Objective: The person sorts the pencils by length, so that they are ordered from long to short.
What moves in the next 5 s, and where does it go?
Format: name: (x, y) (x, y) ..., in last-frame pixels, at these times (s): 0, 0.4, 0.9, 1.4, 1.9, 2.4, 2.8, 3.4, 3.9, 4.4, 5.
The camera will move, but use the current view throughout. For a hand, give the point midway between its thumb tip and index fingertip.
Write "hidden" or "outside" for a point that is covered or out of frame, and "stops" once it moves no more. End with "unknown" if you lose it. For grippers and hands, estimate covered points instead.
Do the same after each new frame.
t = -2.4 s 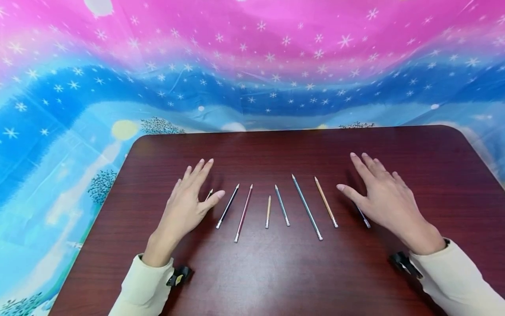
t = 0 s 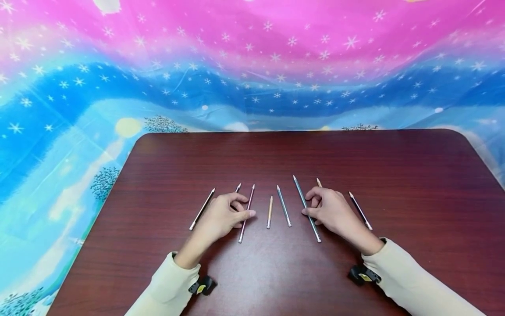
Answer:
long teal pencil: (307, 209) (307, 209) (307, 209) (307, 208) (308, 208) (308, 208) (309, 207) (309, 208) (303, 205) (290, 195) (260, 174)
red patterned pencil: (247, 213) (250, 214) (251, 214) (252, 214) (251, 214) (250, 213) (251, 212) (251, 212) (248, 213) (243, 212) (232, 214)
left hand: (254, 209) (257, 209) (256, 211) (257, 210) (255, 211) (255, 211) (254, 210) (254, 210) (253, 210) (247, 208) (235, 208)
right hand: (307, 207) (307, 208) (307, 208) (308, 206) (311, 207) (311, 206) (311, 206) (310, 208) (305, 204) (291, 193) (263, 172)

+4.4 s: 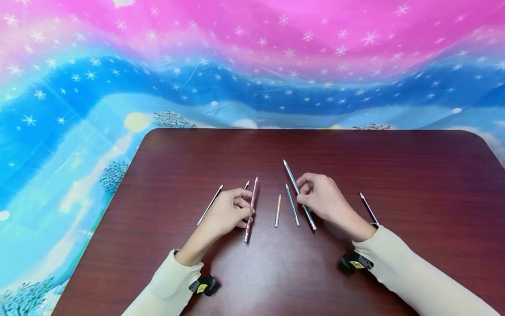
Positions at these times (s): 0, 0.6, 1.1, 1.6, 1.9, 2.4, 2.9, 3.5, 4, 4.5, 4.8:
long teal pencil: (300, 195) (270, 172) (249, 157) (237, 152) stops
red patterned pencil: (252, 210) (241, 212) (235, 212) (232, 212) stops
left hand: (255, 206) (243, 206) (237, 207) (235, 206) stops
right hand: (301, 192) (273, 171) (250, 155) (238, 149) stops

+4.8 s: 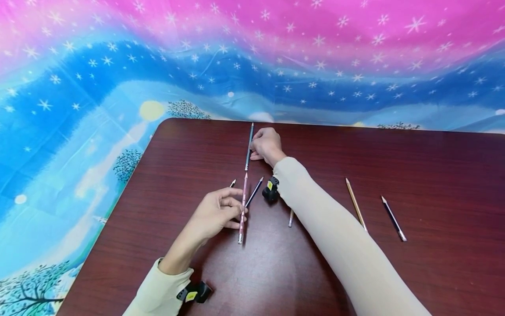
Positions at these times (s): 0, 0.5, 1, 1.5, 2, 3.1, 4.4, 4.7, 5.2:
red patterned pencil: (243, 208) (243, 208) (244, 208) (243, 207) (239, 196) (249, 150) (259, 150) stops
left hand: (245, 203) (245, 203) (245, 203) (245, 202) (241, 189) (250, 142) (263, 144) stops
right hand: (253, 143) (252, 143) (252, 143) (253, 144) (253, 142) (324, 170) (352, 190) (353, 192) (356, 193)

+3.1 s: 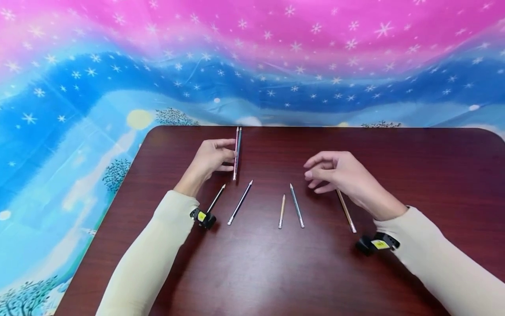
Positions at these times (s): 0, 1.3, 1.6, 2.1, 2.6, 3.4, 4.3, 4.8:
red patterned pencil: (236, 154) (247, 154) stops
left hand: (238, 146) (251, 147) stops
right hand: (309, 171) (336, 189) (338, 191) stops

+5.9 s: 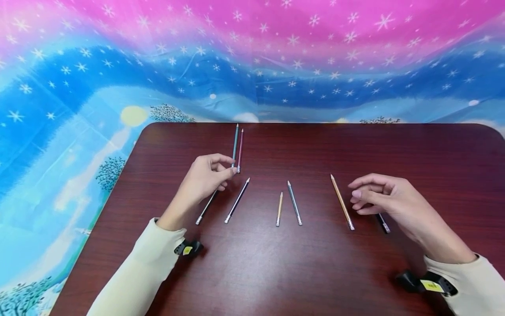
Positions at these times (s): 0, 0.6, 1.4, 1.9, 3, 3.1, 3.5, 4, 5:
long yellow pencil: (342, 202) (342, 202) (342, 202) (341, 201) (340, 201) (340, 201) (334, 195) (316, 179) (257, 151)
dark blue patterned pencil: (238, 200) (238, 200) (238, 200) (240, 202) (242, 202) (242, 202) (237, 198) (234, 194) (229, 193)
left hand: (239, 167) (241, 188) (245, 196) (247, 199) (247, 200) (246, 200) (241, 194) (238, 190) (232, 186)
right hand: (354, 191) (357, 193) (344, 195) (340, 198) (338, 196) (338, 195) (332, 191) (317, 175) (260, 146)

